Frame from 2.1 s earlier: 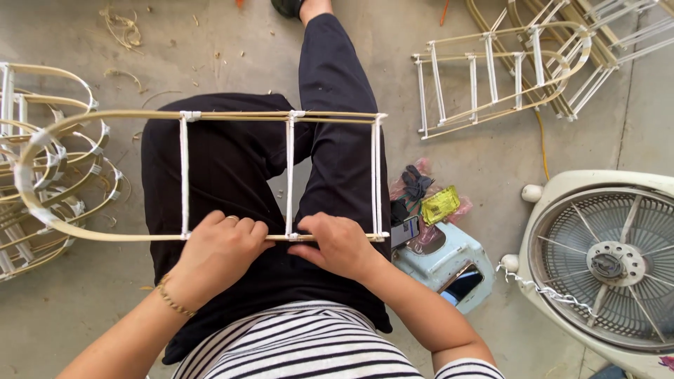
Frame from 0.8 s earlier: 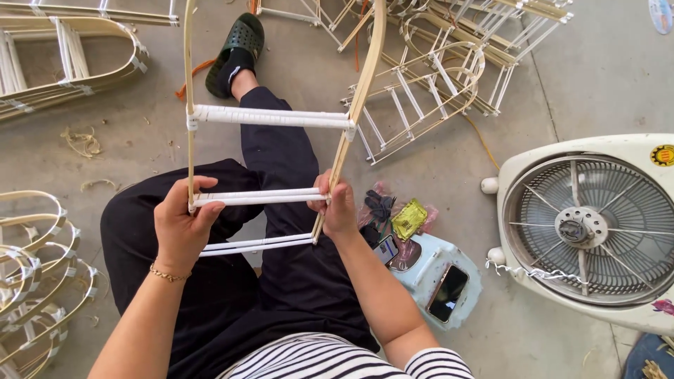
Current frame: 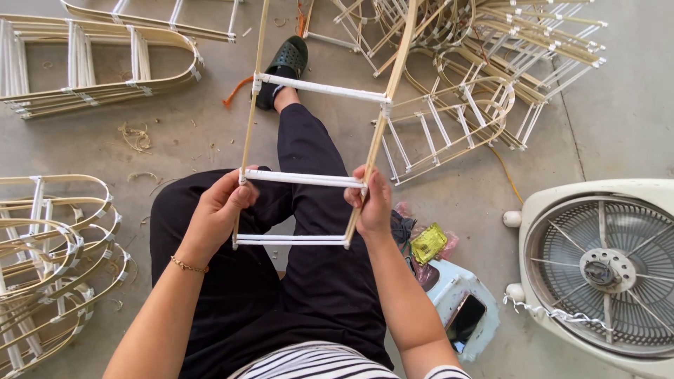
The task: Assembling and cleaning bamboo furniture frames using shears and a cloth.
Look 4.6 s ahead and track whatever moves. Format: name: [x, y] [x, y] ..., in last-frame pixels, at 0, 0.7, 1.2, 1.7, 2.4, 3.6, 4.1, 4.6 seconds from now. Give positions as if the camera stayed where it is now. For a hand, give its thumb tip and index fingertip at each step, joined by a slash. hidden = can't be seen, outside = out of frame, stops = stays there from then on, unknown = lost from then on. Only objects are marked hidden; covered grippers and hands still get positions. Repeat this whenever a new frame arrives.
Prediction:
arched bamboo frame with white rungs: [318, 111] [247, 226] [244, 237] [244, 238] [260, 228] hidden [197, 268] [213, 283]
left hand: [245, 187]/[251, 169] [255, 208]/[256, 176] [295, 197]/[290, 194] [292, 196]/[296, 193] [208, 195]/[204, 171] unknown
right hand: [380, 175]/[360, 176] [280, 294]/[272, 278] [314, 200]/[311, 187] [308, 199]/[308, 190] [369, 210]/[359, 185] unknown

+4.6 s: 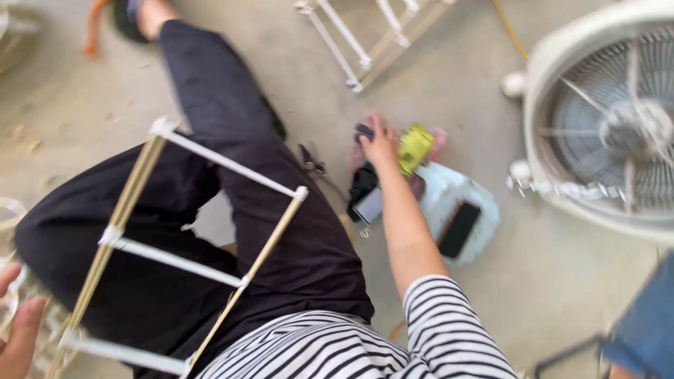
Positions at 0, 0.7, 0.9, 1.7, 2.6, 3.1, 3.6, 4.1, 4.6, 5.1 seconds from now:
arched bamboo frame with white rungs: [163, 284] [198, 207] [162, 61] [194, 74] [211, 149] [190, 171] [201, 264] [164, 292] [103, 222] [173, 293]
dark gray cloth: [364, 134] [362, 111] [247, 192] [167, 156] [134, 181] [171, 255] [130, 222] [161, 127] [173, 183] [164, 185]
left hand: [42, 302]/[17, 286] [82, 355]/[84, 326] [120, 276]/[132, 237] [175, 235]/[187, 220] [179, 248]/[194, 241] [169, 258]/[185, 245] [146, 256]/[178, 247] [159, 255]/[178, 256] outside [156, 244]/[175, 239]
right hand: [361, 141]/[375, 114] [392, 91]/[369, 83] [268, 166]/[255, 121] [160, 170]/[168, 142] [130, 186]/[138, 177] [134, 234]/[135, 204] [112, 231]/[118, 214] [115, 158]/[137, 134] [188, 151]/[163, 160] [153, 180]/[151, 138]

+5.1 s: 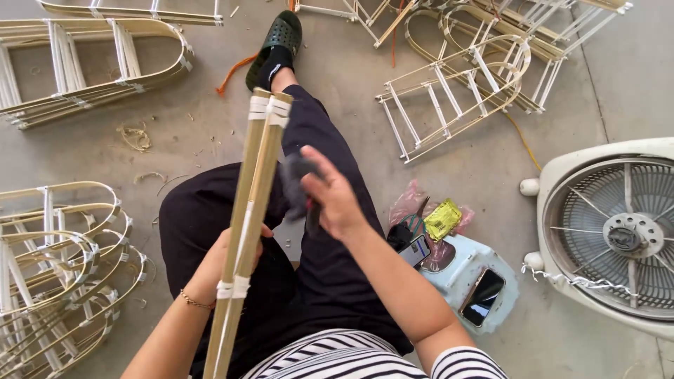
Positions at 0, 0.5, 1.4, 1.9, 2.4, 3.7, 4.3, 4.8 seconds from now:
arched bamboo frame with white rungs: [232, 295] [231, 294] [307, 199] [292, 186] [285, 178] [312, 119] [246, 126] [244, 267]
dark gray cloth: [301, 184] [257, 189] [306, 143] [274, 173] [275, 174] [255, 196] [280, 249] [413, 215]
left hand: [260, 235]/[272, 236] [257, 240]/[266, 255] [246, 253]/[267, 246] [252, 253]/[265, 235] [252, 255]/[262, 238] [254, 254]/[265, 237] [235, 262]/[240, 245] [124, 282]/[116, 257]
right hand: [302, 177]/[299, 153] [262, 181]/[273, 146] [315, 137]/[307, 137] [276, 183]/[275, 178] [265, 183]/[272, 177] [263, 204]/[265, 190] [287, 247]/[284, 233] [423, 222]/[426, 196]

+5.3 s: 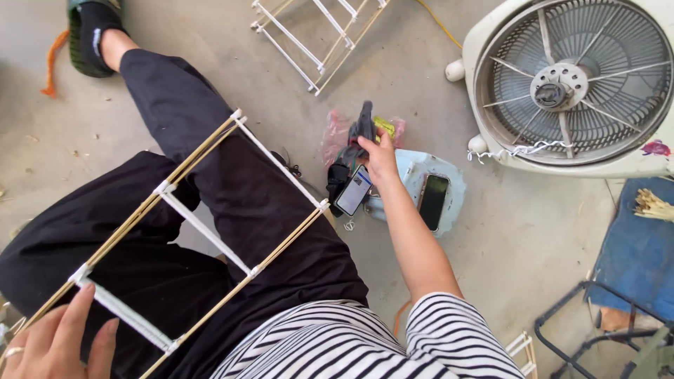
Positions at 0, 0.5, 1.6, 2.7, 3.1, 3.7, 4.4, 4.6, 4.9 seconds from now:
arched bamboo frame with white rungs: [174, 263] [173, 264] [175, 286] outside outside outside outside outside outside
dark gray cloth: [362, 128] [348, 150] stops
red-handled pruning shears: [292, 169] [292, 169] [292, 169] [264, 240] [255, 252] [250, 277] [257, 263] [260, 227] [228, 191]
left hand: [109, 326]/[82, 291] [105, 302]/[88, 277] [211, 155]/[191, 134] [165, 281]/[185, 284] [186, 283]/[202, 275] [172, 286]/[192, 269] [192, 275]/[208, 265] [177, 272]/[187, 258] outside
right hand: [359, 140]/[368, 126] [365, 157]/[371, 151] [314, 158]/[318, 153] [285, 285]/[275, 262] [276, 293]/[274, 273] [279, 312]/[241, 258] [277, 288]/[253, 249] [275, 259]/[269, 241] [231, 260]/[212, 215]

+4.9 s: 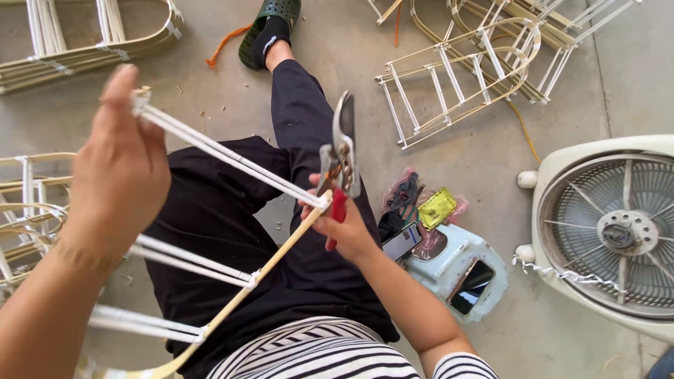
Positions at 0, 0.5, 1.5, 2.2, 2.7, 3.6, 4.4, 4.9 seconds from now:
arched bamboo frame with white rungs: [190, 268] [236, 297] [250, 320] [249, 318] [249, 313] [247, 232] [372, 91] outside
red-handled pruning shears: [340, 168] [325, 170] [329, 242] [331, 234] [333, 204] hidden hidden hidden
left hand: [155, 131]/[121, 79] [293, 228]/[305, 203] [286, 225]/[285, 228] [286, 221]/[286, 239] [292, 218]/[299, 228] [142, 328]/[138, 309] [227, 215]/[221, 173] [105, 252]/[103, 241]
right hand: [318, 225]/[313, 184] [319, 234]/[309, 189] [342, 274]/[331, 245] [350, 279]/[331, 218] [337, 236]/[338, 218] [374, 180]/[375, 174] [322, 222]/[327, 178] [313, 190]/[307, 159]

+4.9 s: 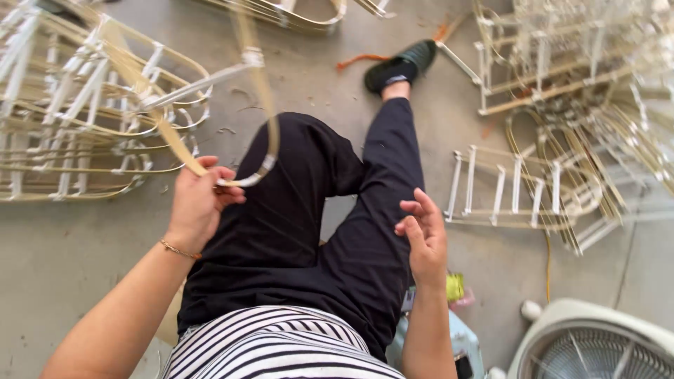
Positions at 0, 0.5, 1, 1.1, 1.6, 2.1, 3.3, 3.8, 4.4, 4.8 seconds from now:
arched bamboo frame with white rungs: [529, 184] [529, 184] [537, 188] [538, 187] [539, 154] [527, 189] [432, 148] [434, 171] [459, 207] [434, 238]
left hand: [215, 171]/[216, 162] [277, 165]/[264, 130] [278, 191]/[271, 169] [278, 191]/[270, 170] [317, 178]/[308, 150] [379, 181]/[396, 167] [347, 195]/[361, 169] [340, 191]/[354, 162] [351, 234]/[363, 198] [334, 213]/[347, 193]
right hand: [408, 221]/[417, 195] [422, 225]/[424, 217] [447, 217]/[456, 214] [452, 220]/[463, 215] [551, 212]/[565, 205] outside [367, 297]/[410, 239] [407, 257]/[417, 226] [404, 251]/[409, 223] [513, 246]/[509, 214]

